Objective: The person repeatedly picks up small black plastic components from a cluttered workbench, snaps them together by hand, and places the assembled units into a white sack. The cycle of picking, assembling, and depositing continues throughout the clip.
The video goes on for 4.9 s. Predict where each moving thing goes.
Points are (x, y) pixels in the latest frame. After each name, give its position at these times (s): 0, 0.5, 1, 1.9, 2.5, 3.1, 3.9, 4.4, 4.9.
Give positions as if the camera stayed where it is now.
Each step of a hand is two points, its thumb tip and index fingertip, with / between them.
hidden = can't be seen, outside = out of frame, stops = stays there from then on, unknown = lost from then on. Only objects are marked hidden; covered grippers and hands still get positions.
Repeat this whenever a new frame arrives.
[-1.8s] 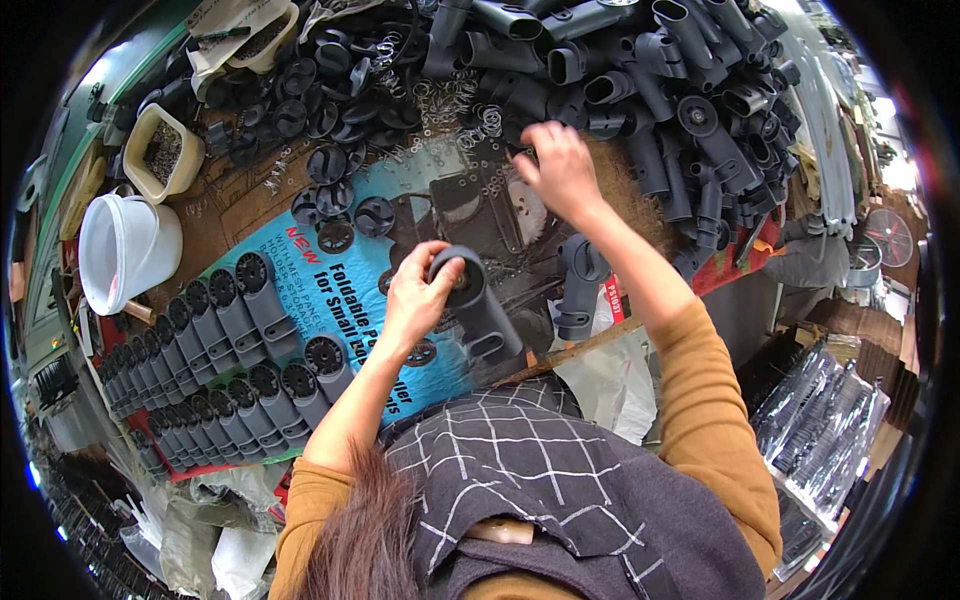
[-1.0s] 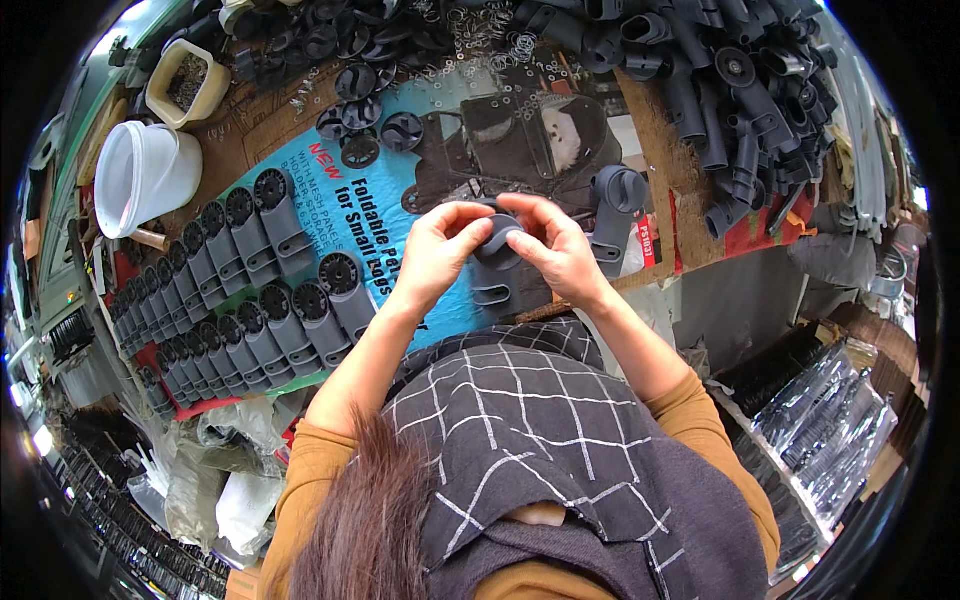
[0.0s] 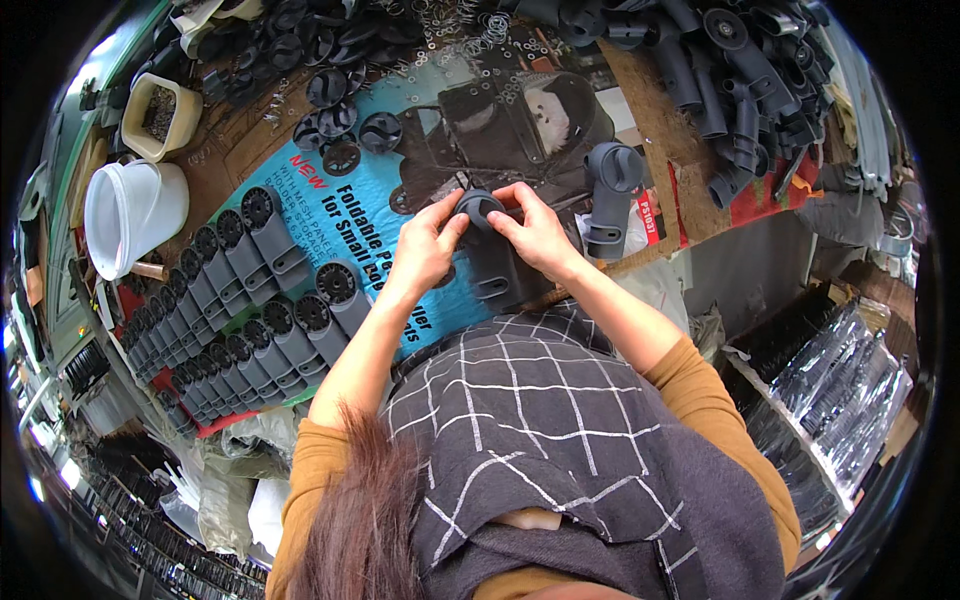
dark gray plastic joint housing: (486, 255) (487, 268) (476, 228) (508, 265) (511, 261) (595, 270) hidden hidden hidden
round black plastic cap: (478, 208) (479, 225) (474, 170) (511, 209) (503, 184) (606, 220) hidden hidden hidden
gray joint housing with cap: (610, 198) (610, 198) (610, 198) (610, 198) (614, 191) (616, 289) hidden hidden hidden
white woven sack: (648, 297) (648, 297) (648, 297) (648, 297) (648, 297) (648, 297) (638, 320) (630, 322) (663, 304)
dark gray plastic joint housing: (732, 181) (732, 181) (732, 181) (732, 181) (732, 181) (732, 181) (732, 181) (732, 181) (728, 156)
left hand: (465, 221)/(458, 198) (477, 249)/(465, 213) (407, 177)/(446, 162) (429, 178)/(486, 175) (532, 228)/(479, 154) (599, 244)/(603, 191) (623, 286)/(614, 286) (558, 308)/(556, 296) (608, 312)/(608, 298)
right hand: (491, 220)/(496, 202) (483, 224)/(489, 211) (480, 255)/(464, 246) (511, 237)/(532, 218) (581, 201)/(627, 185) (619, 312)/(597, 287) (666, 348)/(689, 355) (676, 366)/(671, 370) (704, 149)/(730, 167)

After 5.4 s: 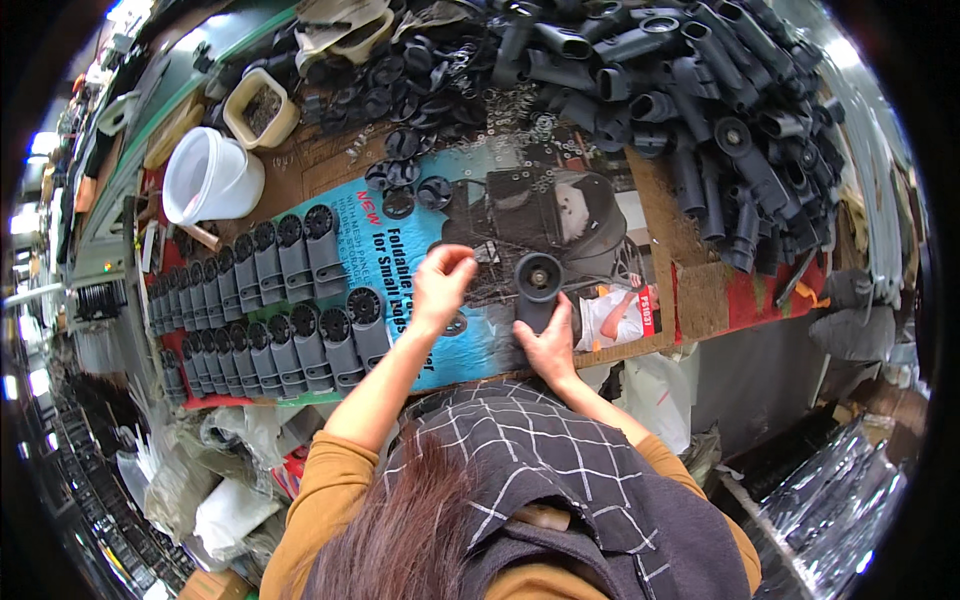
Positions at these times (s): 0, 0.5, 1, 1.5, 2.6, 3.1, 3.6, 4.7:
dark gray plastic joint housing: (535, 297) (521, 313) (521, 313) (522, 310) (517, 280) (510, 290) (521, 277) (605, 282)
round black plastic cap: (435, 192) (484, 226) (525, 296) (530, 271) (528, 242) (519, 253) (526, 244) (609, 255)
left hand: (473, 261)/(472, 253) (464, 226)/(478, 224) (504, 282)/(506, 280) (517, 277)/(516, 253) (502, 234)/(506, 223) (463, 215)/(502, 229) (471, 212)/(514, 221) (490, 225)/(494, 220)
right hand: (518, 325)/(558, 289) (533, 275)/(534, 271) (537, 296)/(536, 293) (537, 282)/(547, 275) (507, 303)/(515, 282) (496, 309)/(517, 284) (511, 286)/(545, 242) (607, 146)/(635, 114)

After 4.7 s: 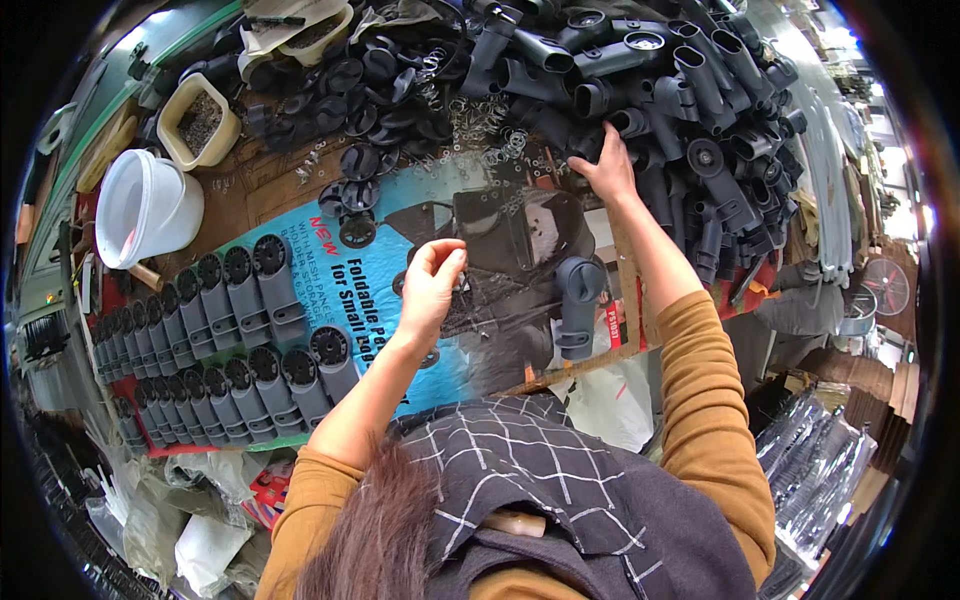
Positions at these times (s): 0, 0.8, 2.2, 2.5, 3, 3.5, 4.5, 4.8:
dark gray plastic joint housing: (578, 138) (457, 336) (452, 347) (455, 357) (455, 357) (457, 335) (471, 343) (475, 352)
round black plastic cap: hidden (403, 226) (453, 304) (453, 321) (452, 322) (460, 292) (475, 307) (481, 292)
left hand: (461, 253)/(463, 246) (458, 304)/(434, 285) (439, 312)/(434, 286) (442, 327)/(439, 300) (454, 344)/(441, 305) (396, 267)/(433, 267) (415, 262)/(458, 274) (503, 333)/(464, 263)
right hand: (572, 158)/(603, 125) (405, 226)/(414, 207) (462, 314)/(466, 292) (463, 323)/(467, 302) (456, 321)/(464, 303) (448, 370)/(449, 334) (451, 372)/(493, 308) (497, 345)/(503, 330)

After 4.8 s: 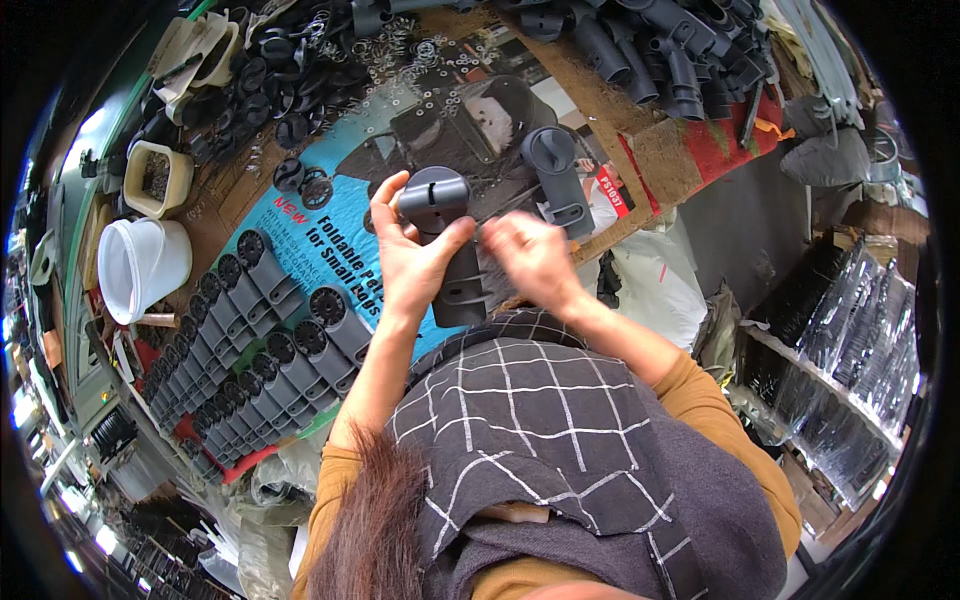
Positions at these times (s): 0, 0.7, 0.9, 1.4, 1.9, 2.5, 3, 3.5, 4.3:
dark gray plastic joint housing: (558, 180) (612, 279) (662, 299) hidden hidden hidden hidden hidden hidden
round black plastic cap: (549, 150) (648, 247) (672, 274) hidden hidden hidden hidden hidden hidden
dark gray plastic joint housing: (450, 258) (577, 254) hidden hidden hidden hidden hidden hidden hidden
round black plastic cap: (434, 195) (593, 211) hidden hidden hidden hidden hidden hidden hidden
dark gray plastic joint housing: hidden hidden hidden (641, 69) (544, 127) (453, 262) stops
round black plastic cap: hidden hidden hidden hidden hidden (336, 71) (410, 225) (430, 228) (434, 230)
left hand: (471, 228)/(408, 176) (556, 224)/(532, 167) (514, 215)/(497, 180) (473, 223)/(463, 198) (424, 172)/(421, 161) (424, 209)/(413, 194) (397, 212)/(399, 203) (417, 236)/(408, 242) (434, 244)/(422, 216)
right hand: (480, 246)/(487, 232) (616, 297)/(592, 264) (651, 304)/(652, 295) (635, 98)/(657, 84) (578, 164)/(582, 145) (360, 77)/(362, 67) (432, 218)/(435, 216) (444, 228)/(464, 230) (443, 226)/(447, 210)

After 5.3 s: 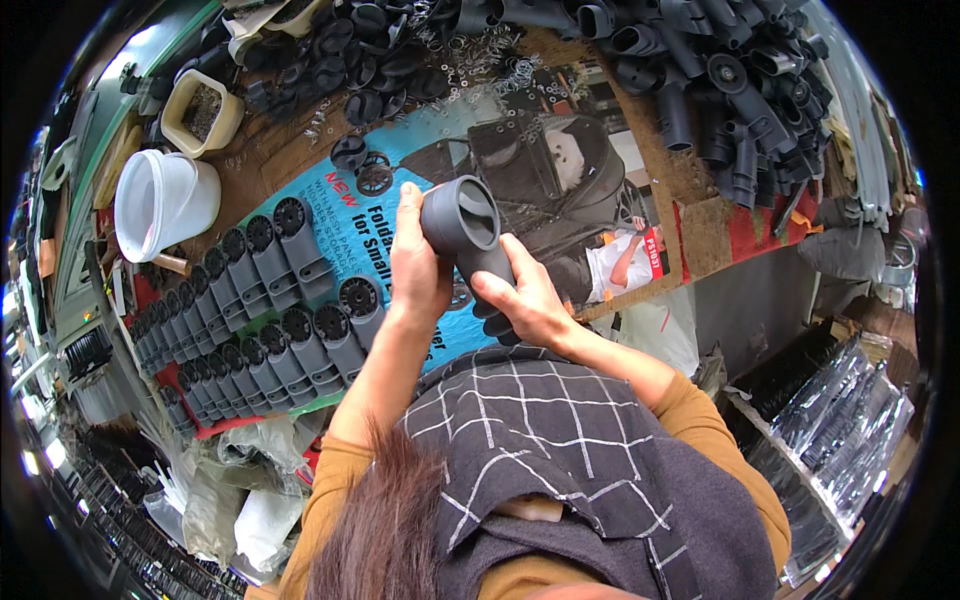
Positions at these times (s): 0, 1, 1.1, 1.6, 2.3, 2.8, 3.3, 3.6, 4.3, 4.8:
dark gray plastic joint housing: (478, 258) (608, 222) (606, 228) stops
round black plastic cap: (475, 211) (602, 197) (606, 201) stops
dark gray plastic joint housing: hidden hidden hidden outside (469, 264) (472, 272) (472, 272) (478, 275) (485, 288) (471, 257)
round black plastic cap: hidden hidden hidden hidden (371, 177) (431, 198) (487, 276) (476, 242) (477, 253) (467, 212)
left hand: (390, 187)/(455, 188) (488, 174)/(502, 178) (474, 185)/(485, 185) (440, 186)/(456, 187) (468, 236)/(465, 214) (402, 213)/(402, 204) (480, 281)/(464, 263) (464, 251)/(451, 230) (478, 273)/(466, 237) (416, 209)/(441, 197)
right hand: (478, 282)/(481, 257) (578, 231)/(633, 201) (586, 212)/(644, 182) outside (375, 171)/(366, 154) (441, 198)/(431, 182) (493, 265)/(499, 264) (494, 240)/(504, 229) (485, 249)/(489, 235) (467, 280)/(460, 258)

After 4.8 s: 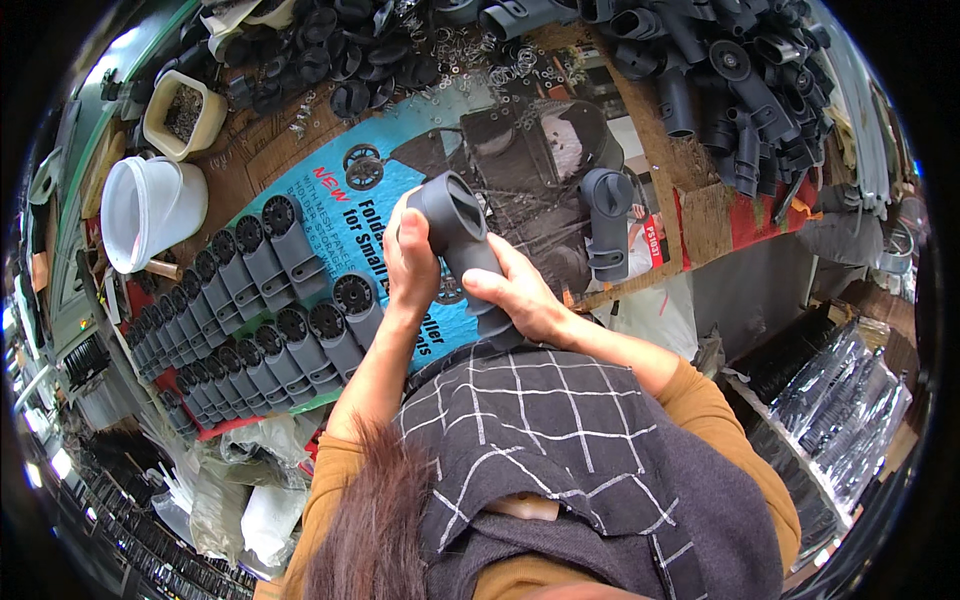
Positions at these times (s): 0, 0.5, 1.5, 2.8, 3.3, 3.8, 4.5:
dark gray plastic joint housing: (468, 255) (491, 287) (522, 279) hidden hidden hidden hidden
round black plastic cap: (462, 206) (479, 231) (514, 213) hidden hidden hidden hidden
dark gray plastic joint housing: hidden hidden hidden hidden (626, 30) (479, 208) (481, 269)
left hand: (409, 206)/(435, 190) (407, 204)/(459, 205) (538, 254)/(486, 186) (486, 242)/(480, 215) (439, 216)/(431, 197) (468, 180)/(447, 158) (448, 203)/(433, 185)
right hand: (464, 279)/(456, 253) (487, 259)/(514, 219) (583, 217)/(629, 202) (634, 138)/(642, 126) (627, 16)/(619, 28) (517, 256)/(517, 192) (477, 144)/(461, 132)

